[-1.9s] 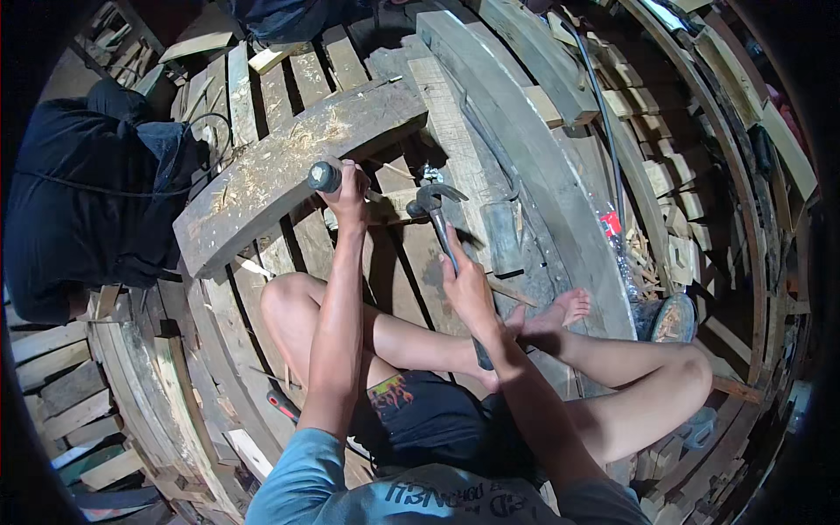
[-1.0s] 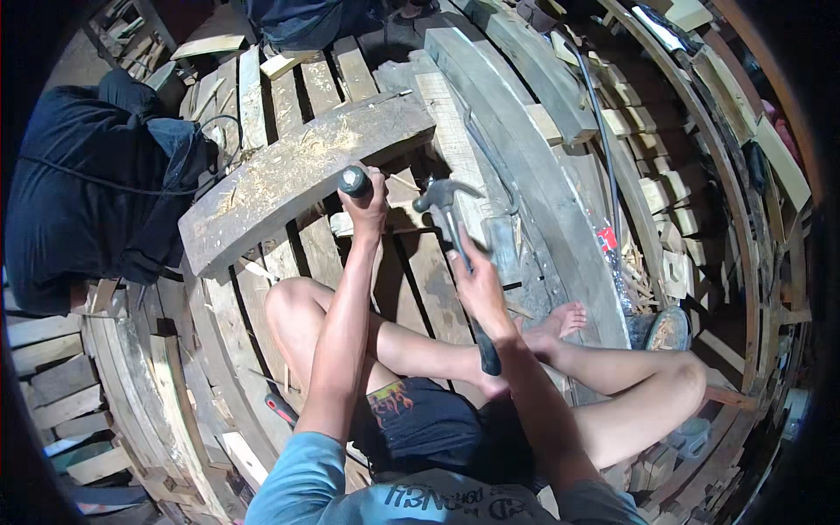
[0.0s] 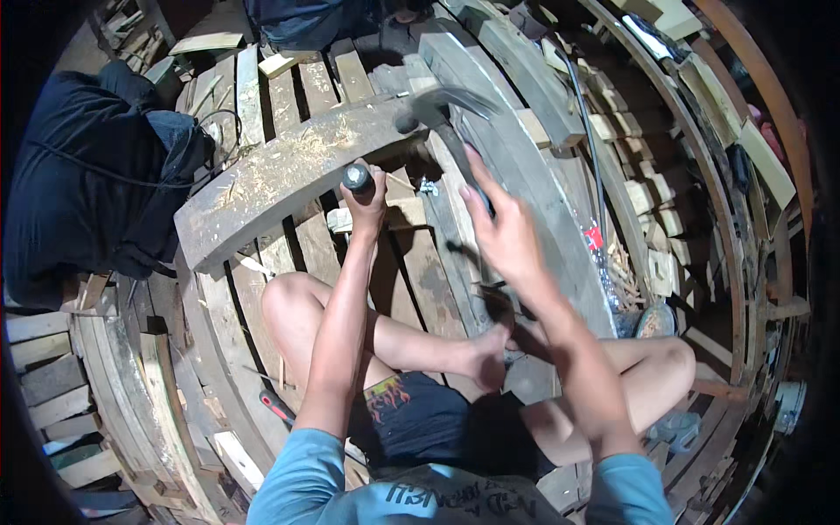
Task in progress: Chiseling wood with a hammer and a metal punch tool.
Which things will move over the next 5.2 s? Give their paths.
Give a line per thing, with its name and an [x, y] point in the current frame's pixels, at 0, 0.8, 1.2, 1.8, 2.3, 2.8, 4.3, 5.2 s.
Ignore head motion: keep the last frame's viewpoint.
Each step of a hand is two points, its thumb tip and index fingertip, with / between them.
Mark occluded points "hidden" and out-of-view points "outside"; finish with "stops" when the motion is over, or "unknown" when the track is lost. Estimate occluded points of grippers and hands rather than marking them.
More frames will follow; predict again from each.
claw hammer with dark handle: [475, 184] [458, 244] [461, 265] [431, 307] [434, 311] [434, 311] [434, 311] [488, 321]
chisel with dark handle: [364, 192] [358, 192] [329, 197] [311, 209] [331, 196] [358, 198] [367, 201] [397, 200]
small pale wood block: [385, 215] [385, 215] [385, 215] [385, 215] [395, 217] [396, 231] [397, 233] [406, 233]
left hand: [376, 169]/[372, 173] [375, 169]/[370, 180] [321, 172]/[324, 181] [297, 183]/[306, 197] [329, 164]/[329, 182] [371, 170]/[363, 185] [380, 177]/[373, 191] [413, 182]/[404, 196]
right hand: [462, 197]/[467, 161] [454, 241]/[458, 215] [456, 264]/[462, 236] [434, 291]/[433, 277] [402, 253]/[419, 224] [402, 255]/[410, 236] [403, 261]/[409, 244] [475, 322]/[480, 314]

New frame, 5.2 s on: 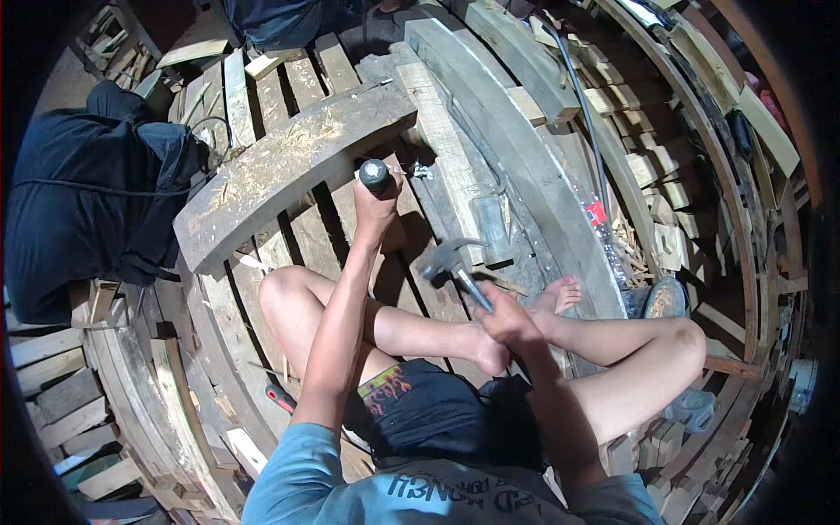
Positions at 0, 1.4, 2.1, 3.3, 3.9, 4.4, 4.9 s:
claw hammer with dark handle: [483, 302] [486, 202] [452, 300] stops
chisel with dark handle: [379, 186] [381, 189] [365, 199] [389, 187] [373, 164] [439, 219] [423, 228]
small pale wood block: [390, 220] [390, 220] [390, 220] [373, 224] [376, 226] [381, 236] [383, 245]
left hand: [394, 167]/[387, 182] [402, 175]/[398, 180] [381, 177]/[373, 192] [368, 191]/[364, 166] [366, 188]/[364, 169] [368, 198]/[368, 184] [364, 193]/[369, 186]
right hand: [471, 304]/[476, 296] [467, 199]/[463, 167] [441, 286]/[443, 289] [385, 176]/[380, 163] [365, 136]/[368, 148] [445, 191]/[441, 201] [418, 200]/[416, 212]

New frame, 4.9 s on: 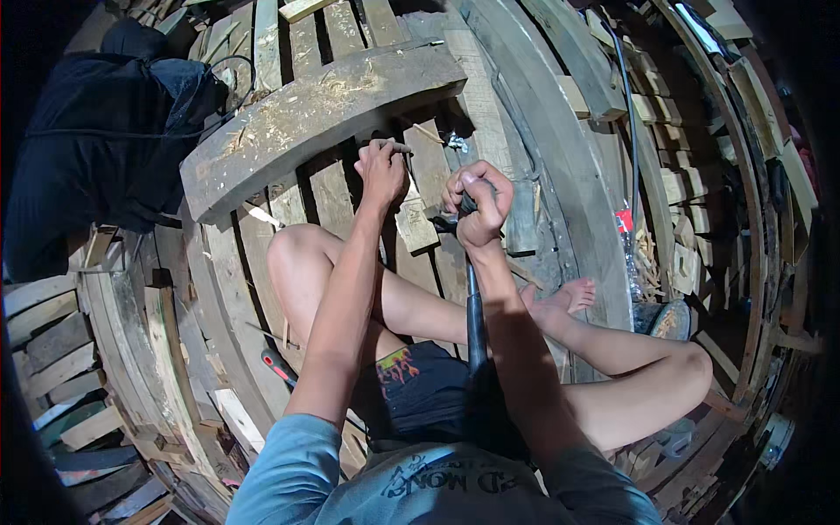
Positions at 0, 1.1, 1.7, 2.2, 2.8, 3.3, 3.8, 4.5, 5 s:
claw hammer with dark handle: [474, 291] [472, 293] [573, 298] [556, 309] [482, 305] [476, 298] stops
chisel with dark handle: [467, 206] [418, 187] [422, 191] [423, 190] [418, 193] [381, 173] [387, 182] [384, 182] [391, 184]
left hand: [397, 154]/[404, 148] [439, 196]/[435, 183] [451, 194]/[437, 194] [450, 193]/[434, 194] [447, 191]/[434, 196] [375, 139]/[374, 153] [395, 158]/[385, 180] [396, 161]/[386, 184] [407, 164]/[395, 180]
right hand: [467, 174]/[462, 187] [456, 296]/[473, 284] [543, 280]/[550, 270] [524, 278]/[534, 267] [471, 294]/[475, 289] stops

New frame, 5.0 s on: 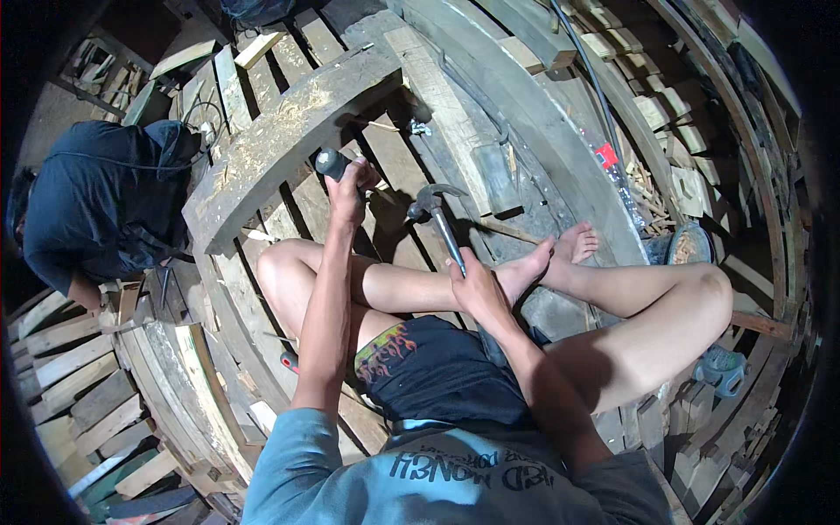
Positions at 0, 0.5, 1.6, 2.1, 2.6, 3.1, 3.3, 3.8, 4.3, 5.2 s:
claw hammer with dark handle: [459, 262] [486, 192] [471, 226] [475, 218] [469, 224] [455, 205] [483, 207] [461, 260] stops
chisel with dark handle: [353, 179] [379, 180] [379, 191] [392, 214] [367, 188] [373, 189] [372, 171] [332, 178] [321, 177] [325, 189]
small pale wood block: [375, 194] [375, 194] [375, 194] [375, 194] [375, 194] [375, 194] [375, 194] [375, 194] [363, 184] [360, 187]
left hand: [361, 157]/[356, 174] [400, 171]/[391, 180] [400, 177]/[393, 179] [413, 201]/[397, 206] [387, 175]/[379, 183] [394, 174]/[387, 177] [390, 161]/[383, 168] [318, 152]/[319, 164] [292, 159]/[297, 173] [334, 181]/[332, 181]
right hand: [452, 260]/[458, 260] [478, 195]/[475, 150] [472, 238]/[469, 199] [468, 216]/[474, 192] [465, 222]/[469, 200] [458, 214]/[450, 176] [472, 206]/[479, 178] [460, 262]/[467, 257] [394, 225]/[408, 190] [392, 239]/[400, 211]

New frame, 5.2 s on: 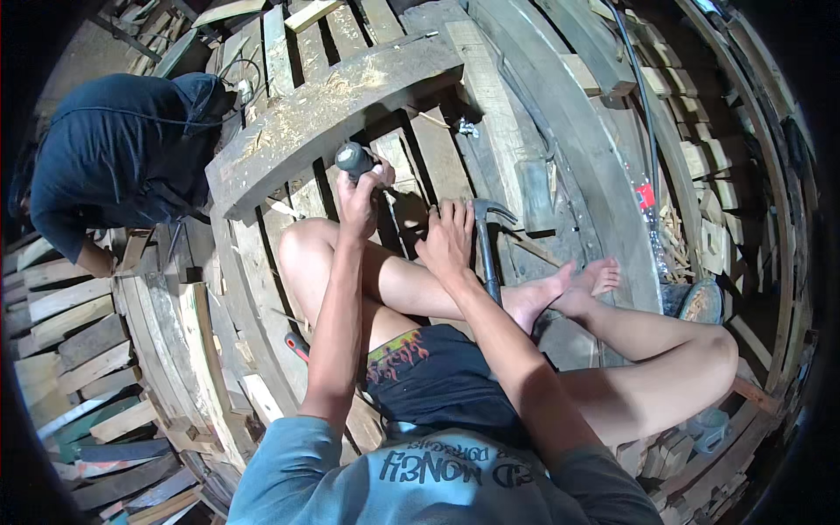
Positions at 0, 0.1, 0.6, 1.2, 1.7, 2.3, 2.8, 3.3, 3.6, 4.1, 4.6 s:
claw hammer with dark handle: [490, 269] [490, 269] [490, 269] [490, 269] [490, 269] [490, 269] [490, 269] [488, 271] [529, 242] [514, 228] [530, 225]
chisel with dark handle: [366, 175] [368, 173] [373, 173] [374, 174] [370, 178] [371, 177] [372, 176] [390, 181] [399, 178] stops
left hand: [377, 168]/[374, 168] [381, 167]/[378, 166] [387, 166]/[381, 163] [390, 166]/[381, 162] [385, 170]/[378, 166] [386, 172]/[378, 166] [390, 170]/[382, 167] [407, 175]/[395, 167] [414, 177]/[403, 163] [418, 176]/[402, 152] [411, 173]/[403, 161]
right hand: [422, 236]/[435, 208] [424, 235]/[436, 211] [430, 235]/[435, 222] [431, 233]/[434, 219] [430, 233]/[433, 211] [428, 231]/[424, 214] [428, 232]/[425, 214] [475, 264]/[484, 258] [511, 232]/[517, 218] [489, 222]/[481, 191] [506, 211]/[504, 163]

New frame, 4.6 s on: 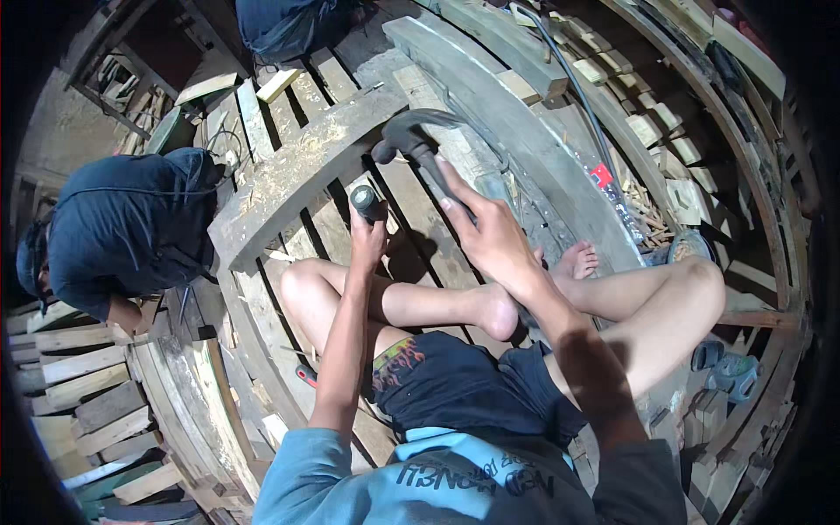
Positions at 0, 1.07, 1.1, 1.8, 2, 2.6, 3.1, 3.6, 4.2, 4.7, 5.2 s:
claw hammer with dark handle: [459, 207] [437, 190] [428, 188] [441, 216] [459, 258] [450, 283] [449, 281] [450, 281] [455, 277] [460, 192] [454, 216]
chisel with dark handle: [371, 209] [362, 215] [358, 216] [359, 213] [358, 210] [338, 221] [340, 219] [341, 218] [361, 210] [371, 201] [356, 204]
left hand: [379, 207]/[372, 199] [375, 211]/[368, 206] [374, 212]/[366, 206] [373, 215]/[365, 202] [372, 212]/[364, 199] [324, 207]/[333, 213] [343, 203]/[345, 211] [346, 204]/[343, 209] [374, 209]/[367, 199] [382, 205]/[372, 187] [367, 202]/[361, 195]
right hand: [447, 208]/[438, 172] [419, 193]/[407, 156] [414, 195]/[404, 156] [430, 214]/[424, 176] [448, 242]/[448, 212] [443, 272]/[441, 248] [443, 272]/[442, 248] [442, 272]/[441, 246] [445, 268]/[445, 241] [444, 192]/[439, 146] [447, 220]/[440, 183]

